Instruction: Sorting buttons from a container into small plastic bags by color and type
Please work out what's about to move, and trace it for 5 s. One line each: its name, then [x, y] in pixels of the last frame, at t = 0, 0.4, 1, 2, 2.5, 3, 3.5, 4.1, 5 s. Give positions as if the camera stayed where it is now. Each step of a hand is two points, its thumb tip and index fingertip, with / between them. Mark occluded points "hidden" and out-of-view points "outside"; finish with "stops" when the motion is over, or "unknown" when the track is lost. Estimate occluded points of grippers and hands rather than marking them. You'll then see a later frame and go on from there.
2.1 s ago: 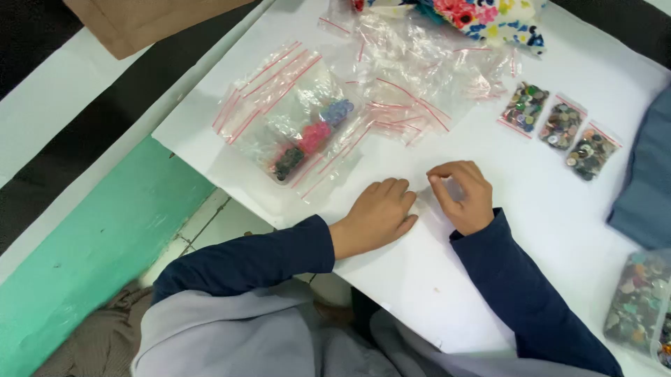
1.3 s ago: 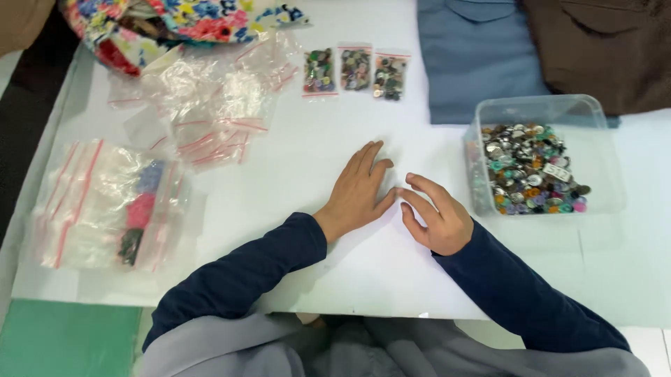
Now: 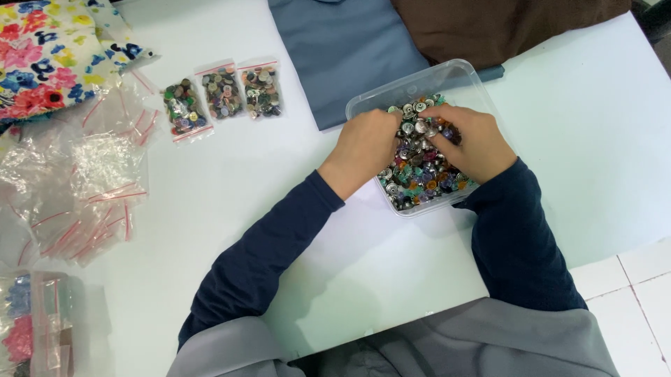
orange button: hidden hidden hidden hidden [411, 136] [373, 155] [271, 178] [282, 189] [284, 187]
left hand: [390, 138]/[393, 128] [401, 138]/[413, 110] [398, 166]/[402, 165] [403, 159]/[406, 144] [409, 145]/[411, 132] [374, 154]/[376, 147] [271, 184]/[266, 175] [283, 194]/[272, 189] [287, 193]/[277, 185]
right hand: [432, 135]/[420, 113] [431, 120]/[424, 106] [447, 132]/[429, 110] [445, 124]/[430, 102] [430, 140]/[429, 132] [398, 149]/[398, 149] [302, 216]/[298, 208] [311, 184]/[312, 175] [311, 184]/[313, 176]

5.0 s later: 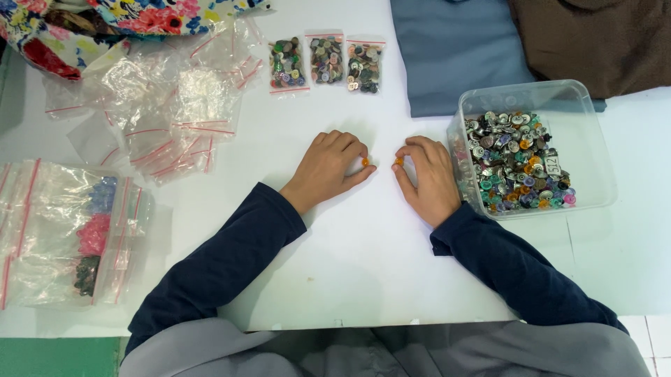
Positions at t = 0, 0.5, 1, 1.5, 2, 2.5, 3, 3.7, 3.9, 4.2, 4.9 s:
orange button: [365, 161] [349, 163] stops
orange button: [399, 160] [383, 161] stops
orange button: hidden hidden hidden hidden hidden hidden hidden [343, 137] [314, 156] [309, 162] [310, 165]
orange button: hidden hidden hidden hidden hidden hidden hidden [381, 201] [356, 181] [359, 177] [366, 168]
left hand: [371, 167]/[363, 157] [375, 174]/[365, 155] [502, 158]/[531, 126] [474, 169]/[488, 134] [491, 134]/[508, 120] [478, 136]/[488, 138] [500, 139]/[522, 122] [346, 143]/[354, 130] [317, 162]/[319, 153] [309, 167]/[314, 156] [307, 171]/[315, 159]
right hand: [396, 164]/[400, 157] [394, 167]/[402, 147] [532, 141]/[534, 106] [508, 159]/[513, 131] [519, 151]/[512, 132] [525, 141]/[521, 127] [528, 125]/[524, 119] [379, 200]/[375, 194] [354, 183]/[356, 176] [335, 167]/[339, 158] [346, 170]/[348, 155]

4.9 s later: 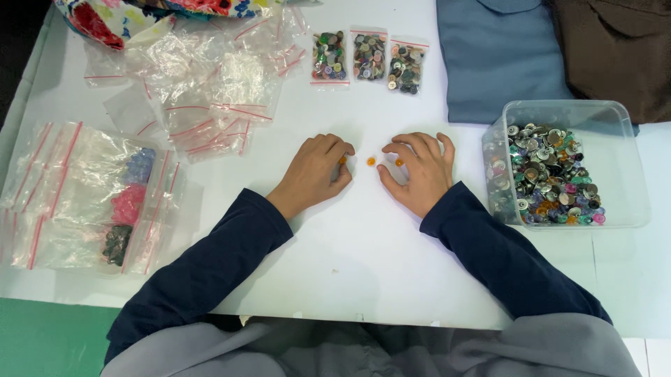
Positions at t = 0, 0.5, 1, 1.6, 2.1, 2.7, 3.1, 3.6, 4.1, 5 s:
orange button: [399, 167] [403, 162] [428, 163] stops
left hand: [343, 165]/[351, 153] [341, 164]/[350, 154] [355, 166]/[356, 139] [541, 203]/[540, 156] [510, 189]/[538, 152] [551, 141]/[568, 128] [536, 143]/[577, 118] [518, 174]/[534, 163] [522, 173]/[532, 166] [571, 139]/[587, 126]
right hand: [380, 167]/[385, 152] [400, 165]/[402, 160] [404, 180]/[406, 165] [531, 203]/[560, 135] [513, 194]/[538, 149] [561, 161]/[569, 132] [576, 156]/[582, 130] [589, 162]/[566, 157] [560, 174]/[558, 163] [515, 188]/[530, 187]

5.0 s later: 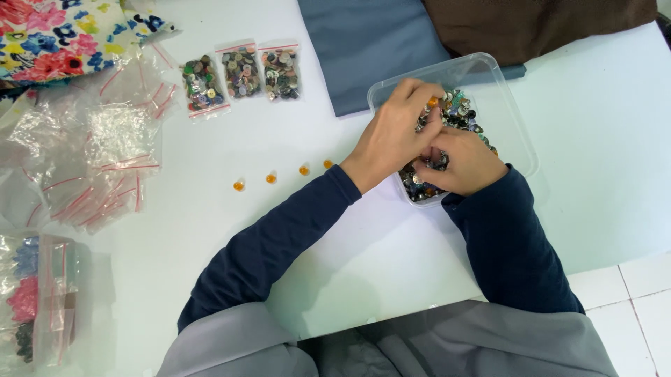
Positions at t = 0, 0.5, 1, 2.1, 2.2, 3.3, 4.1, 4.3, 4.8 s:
orange button: [432, 102] [326, 158] [302, 187] [306, 181] stops
left hand: [434, 111]/[443, 95] [328, 164]/[320, 157] [302, 195]/[297, 182] [303, 187]/[306, 164] [303, 188]/[306, 165] [432, 183]/[431, 153] [412, 151]/[412, 152] [421, 139]/[425, 130] [409, 162]/[411, 155]
right hand: [416, 166]/[428, 161] [400, 165]/[399, 156] [332, 180]/[334, 173] [334, 175]/[323, 164] [335, 175]/[323, 164] [448, 158]/[450, 145] [434, 171]/[437, 150] [439, 149]/[436, 136] [448, 142]/[441, 114]

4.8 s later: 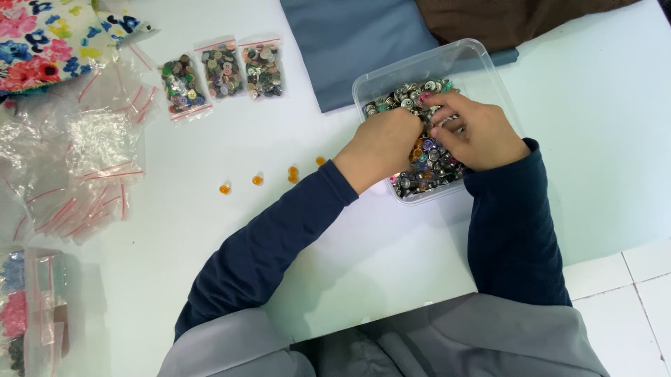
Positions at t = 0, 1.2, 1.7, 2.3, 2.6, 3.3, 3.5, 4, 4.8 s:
orange button: hidden [383, 137] [251, 196] [220, 207] [217, 208] [224, 201] stops
left hand: [398, 154]/[400, 147] [389, 137]/[393, 125] [255, 203]/[251, 185] [224, 212]/[213, 206] [229, 213]/[209, 187] [224, 207]/[225, 187] [225, 208]/[225, 185] [223, 203]/[217, 170] [391, 134]/[398, 121]
right hand: [437, 132]/[428, 102] [438, 121]/[450, 132] [277, 239]/[268, 236] [255, 199]/[253, 191] [253, 198]/[242, 183] [255, 197]/[250, 189] [257, 197]/[251, 190] [270, 190]/[254, 184] [423, 159]/[420, 110]

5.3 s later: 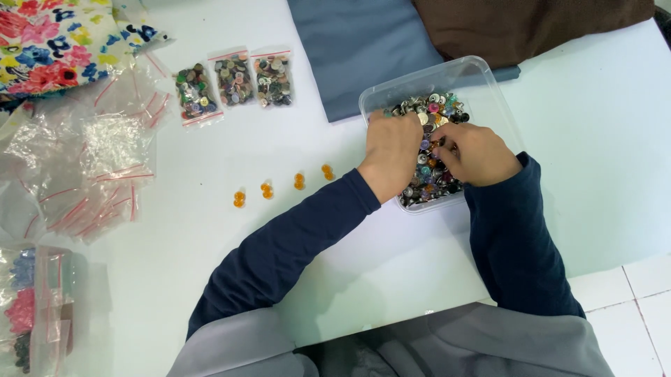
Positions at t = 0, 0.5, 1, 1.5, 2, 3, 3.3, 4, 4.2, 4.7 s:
orange button: hidden hidden [370, 140] [201, 205] [189, 224] [183, 235] stops
orange button: hidden [443, 122] [438, 114] [235, 208] [198, 219] [190, 226] stops
small clear zip bag with red seal: hidden hidden hidden hidden hidden [154, 178] [162, 186] [147, 196] [137, 196] [167, 228]
left hand: [394, 146]/[405, 148] [412, 138]/[423, 132] [375, 142]/[376, 136] [207, 209]/[205, 194] [192, 229]/[190, 223] [161, 208]/[147, 191] [174, 210]/[157, 202] [170, 221]/[161, 212] [157, 216]/[160, 215] [159, 236]/[143, 235]
right hand: [436, 150]/[433, 140] [444, 124]/[439, 118] [439, 118]/[437, 117] [239, 210]/[225, 204] [199, 222]/[188, 214] [189, 244]/[167, 227] [188, 239]/[171, 221] [189, 233]/[175, 214] [189, 232]/[175, 214] [191, 218]/[175, 183]

